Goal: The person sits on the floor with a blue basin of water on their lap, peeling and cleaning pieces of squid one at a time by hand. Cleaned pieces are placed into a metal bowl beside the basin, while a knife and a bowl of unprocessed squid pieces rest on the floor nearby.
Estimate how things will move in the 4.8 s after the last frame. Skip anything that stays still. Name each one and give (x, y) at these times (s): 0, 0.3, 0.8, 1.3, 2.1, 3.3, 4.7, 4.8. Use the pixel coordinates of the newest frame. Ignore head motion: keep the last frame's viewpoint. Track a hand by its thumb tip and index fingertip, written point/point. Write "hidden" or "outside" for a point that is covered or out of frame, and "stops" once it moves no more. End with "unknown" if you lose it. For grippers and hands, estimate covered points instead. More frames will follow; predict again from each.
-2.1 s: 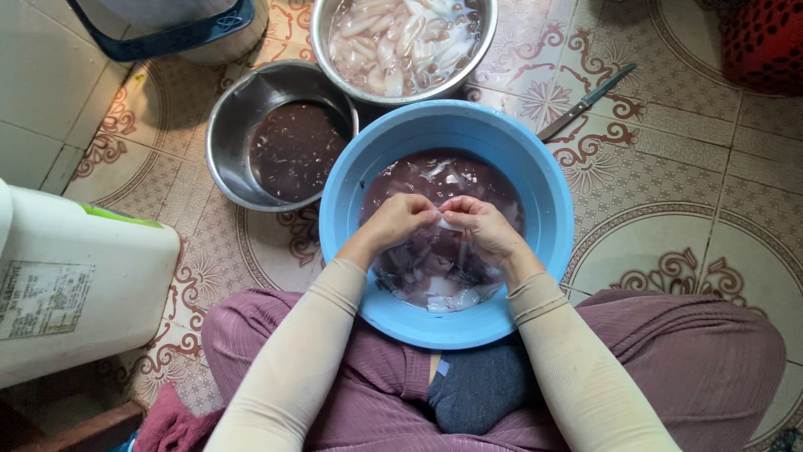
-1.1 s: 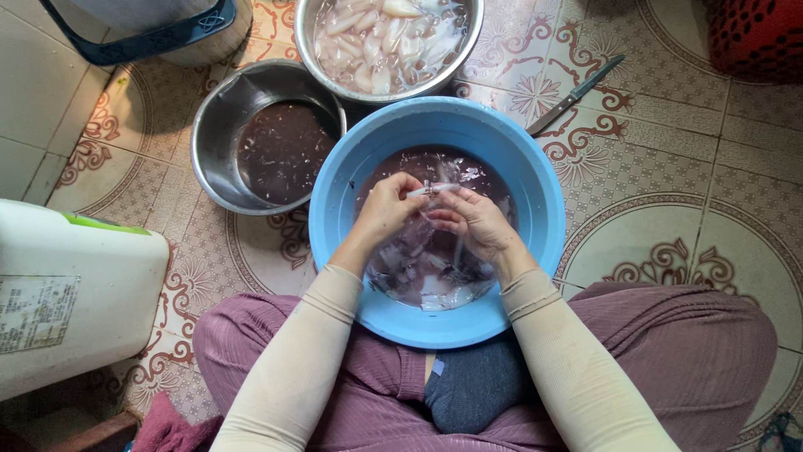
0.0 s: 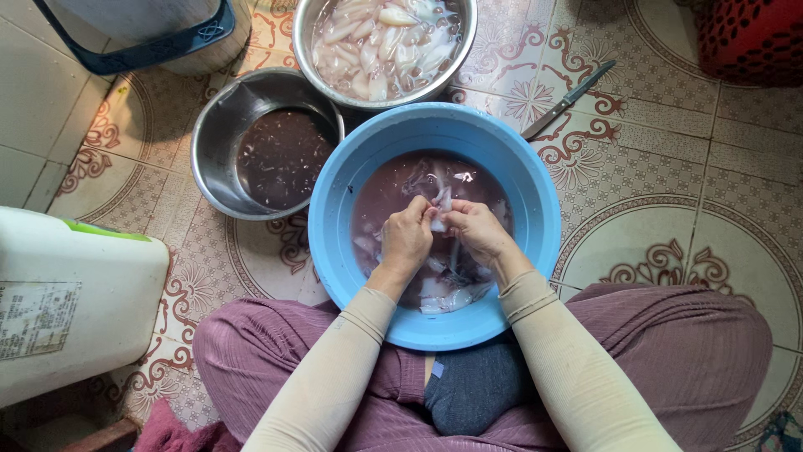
white squid piece: (440, 213) (435, 215) (438, 213) (437, 215) (410, 215) (450, 204) (409, 37) (409, 37)
left hand: (433, 209)/(427, 213) (414, 199)/(407, 202) (425, 202)/(418, 197) (398, 207)/(402, 201) (402, 203)/(398, 201) (430, 199)/(424, 205) (408, 211)/(406, 205) (426, 211)/(418, 202)
right hand: (440, 213)/(429, 206) (442, 220)/(428, 211) (443, 215)/(429, 208) (447, 216)/(436, 216) (437, 239)/(449, 205) (457, 199)/(456, 187) (446, 216)/(447, 210) (449, 207)/(448, 207)

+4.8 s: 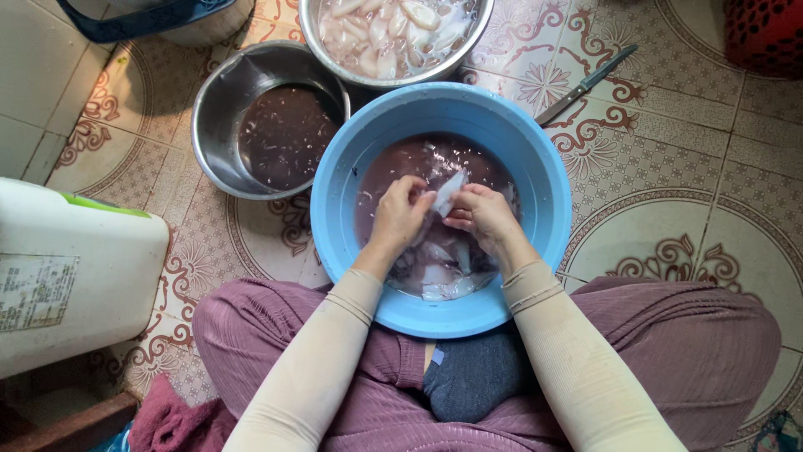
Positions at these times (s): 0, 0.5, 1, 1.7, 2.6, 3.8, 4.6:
white squid piece: (449, 193) (446, 194) (441, 207) (464, 186) (463, 185) (446, 214) (447, 205)
left hand: (430, 196)/(422, 187) (424, 198)/(423, 191) (430, 185)/(427, 181) (444, 192)/(441, 190) (414, 194)/(413, 183) (433, 173)/(431, 182) (442, 180)/(437, 186)
right hand: (454, 194)/(453, 193) (449, 197)/(450, 191) (440, 205)/(438, 201) (462, 184)/(461, 180) (459, 192)/(459, 176) (436, 199)/(433, 193) (445, 191)/(442, 193)

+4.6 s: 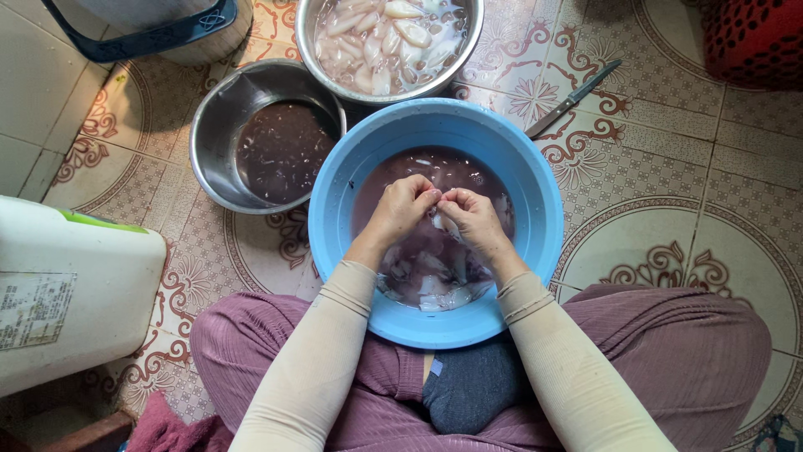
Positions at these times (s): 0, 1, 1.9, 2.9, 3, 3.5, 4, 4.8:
white squid piece: (443, 216) (451, 216) (458, 219) (462, 221) (461, 220) (459, 216) (465, 214) (456, 197)
left hand: (437, 192)/(432, 197) (431, 189)/(427, 199) (432, 192)/(429, 187) (451, 202)/(444, 202) (450, 200)/(442, 201) (393, 198)/(391, 192) (454, 199)/(449, 202) (399, 207)/(399, 194)
right hand: (440, 203)/(437, 204) (450, 196)/(445, 199) (455, 191)/(456, 189) (455, 196)/(449, 198) (454, 196)/(448, 198) (460, 191)/(457, 190) (463, 192)/(460, 185) (463, 196)/(465, 189)

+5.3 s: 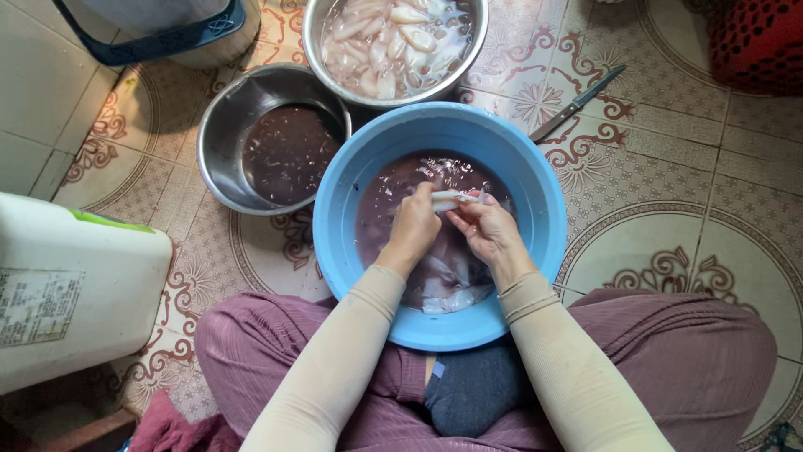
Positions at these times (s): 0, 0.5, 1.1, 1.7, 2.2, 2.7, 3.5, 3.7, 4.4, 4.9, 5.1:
white squid piece: (450, 200) (456, 198) (466, 198) (366, 67) (365, 51) (364, 33) stops
white squid piece: hidden hidden hidden hidden (435, 215) (452, 204) (447, 209) (444, 207) (444, 217) (450, 217) (454, 217)
left hand: (427, 207)/(431, 188) (435, 200)/(438, 183) (391, 214)/(393, 206) (384, 92)/(370, 73) (430, 228)/(423, 224) (427, 221)/(412, 218) (424, 191)/(419, 207) (421, 200)/(420, 189) (435, 194)/(431, 200) (439, 197)/(441, 213) (429, 190)/(435, 203)
right hand: (464, 204)/(471, 194) (462, 195)/(454, 194) (466, 200)/(468, 184) (443, 231)/(442, 229) (449, 206)/(446, 209) (471, 186)/(467, 191) (456, 199)/(449, 199) (449, 205)/(444, 200) (448, 208)/(444, 199) (448, 203)/(444, 204) (455, 197)/(449, 198)

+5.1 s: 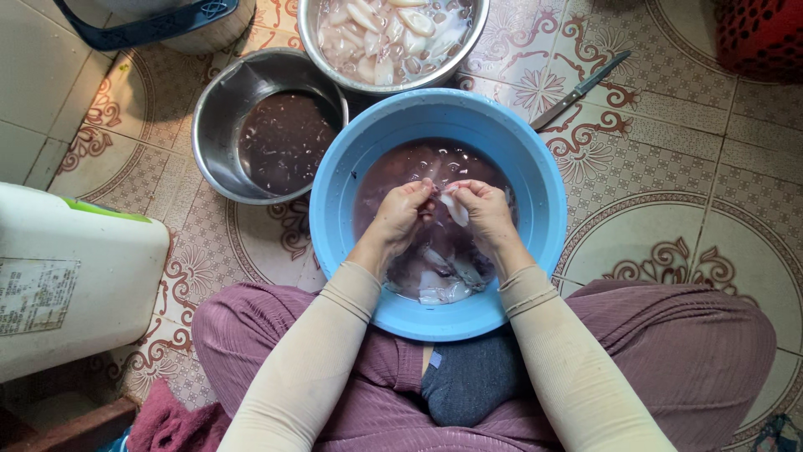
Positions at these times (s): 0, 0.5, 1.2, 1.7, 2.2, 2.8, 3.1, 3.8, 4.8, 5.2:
white squid piece: (454, 208) (446, 199) (442, 191) (437, 196) (405, 141) (378, 3) stops
white squid piece: hidden hidden hidden hidden hidden hidden (440, 196) (438, 204) (441, 198) (456, 186)
left hand: (428, 181)/(435, 194) (407, 196)/(404, 187) (415, 181)/(410, 179) (427, 186)/(421, 176) (399, 145)/(394, 140) (440, 180)/(429, 178) (438, 198)/(436, 197) (442, 203)/(440, 180) (429, 192)/(430, 193) (395, 217)/(401, 215)
right hand: (455, 187)/(448, 189) (455, 197)/(454, 175) (454, 185)/(442, 182) (452, 190)/(447, 191) (456, 187)/(454, 198) (466, 193)/(462, 186) (455, 184)/(449, 184) (438, 209)/(432, 201) (451, 195)/(452, 183) (460, 188)/(465, 172)

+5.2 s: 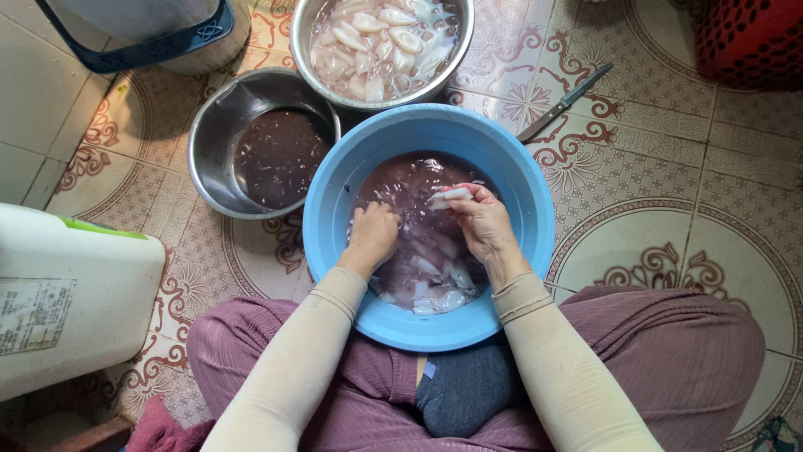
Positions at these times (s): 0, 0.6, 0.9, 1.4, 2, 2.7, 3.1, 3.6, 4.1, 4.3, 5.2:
white squid piece: (449, 197) (445, 195) (448, 194) (448, 189) (445, 190) (450, 190) (449, 190) (453, 194) (447, 210) stops
left hand: (390, 229)/(396, 226) (439, 199)/(430, 200) (436, 198)/(430, 201) (426, 198)/(419, 198) (435, 191)/(426, 197) (450, 195)/(441, 195) (445, 195)/(435, 199) (428, 192)/(418, 190) (436, 195)/(442, 188) (445, 199)/(443, 193) (447, 208)/(438, 199)
right hand: (454, 198)/(458, 183) (453, 199)/(448, 188) (460, 198)/(456, 186) (464, 197)/(465, 186) (456, 200)/(458, 190) (460, 194)/(468, 189) (459, 193)/(467, 189) (461, 197)/(465, 182) (448, 212)/(447, 183) (446, 206)/(443, 192) (452, 197)/(448, 193)

